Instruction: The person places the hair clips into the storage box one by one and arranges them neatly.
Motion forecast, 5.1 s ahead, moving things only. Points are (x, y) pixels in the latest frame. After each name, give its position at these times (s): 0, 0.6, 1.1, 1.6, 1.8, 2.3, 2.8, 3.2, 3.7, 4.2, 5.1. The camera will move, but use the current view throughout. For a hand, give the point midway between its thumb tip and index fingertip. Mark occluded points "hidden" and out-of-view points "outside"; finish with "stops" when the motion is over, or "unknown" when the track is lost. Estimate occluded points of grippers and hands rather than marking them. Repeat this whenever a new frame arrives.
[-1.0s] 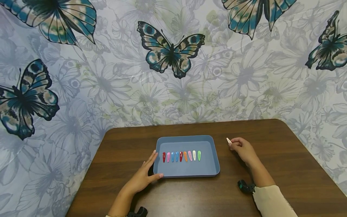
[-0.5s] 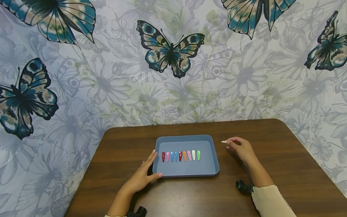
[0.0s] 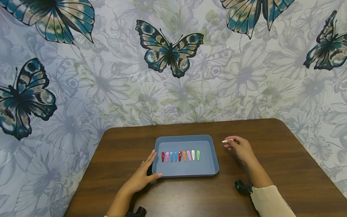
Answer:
white snap hair clip: (225, 141) (224, 143) (220, 144) (217, 144) (216, 143) (215, 143) (213, 144) (209, 149) (206, 152) (204, 154) (203, 155)
right hand: (222, 139) (219, 139) (215, 140) (212, 142) (211, 142) (211, 143) (208, 145) (204, 149) (201, 152) (199, 153) (198, 155)

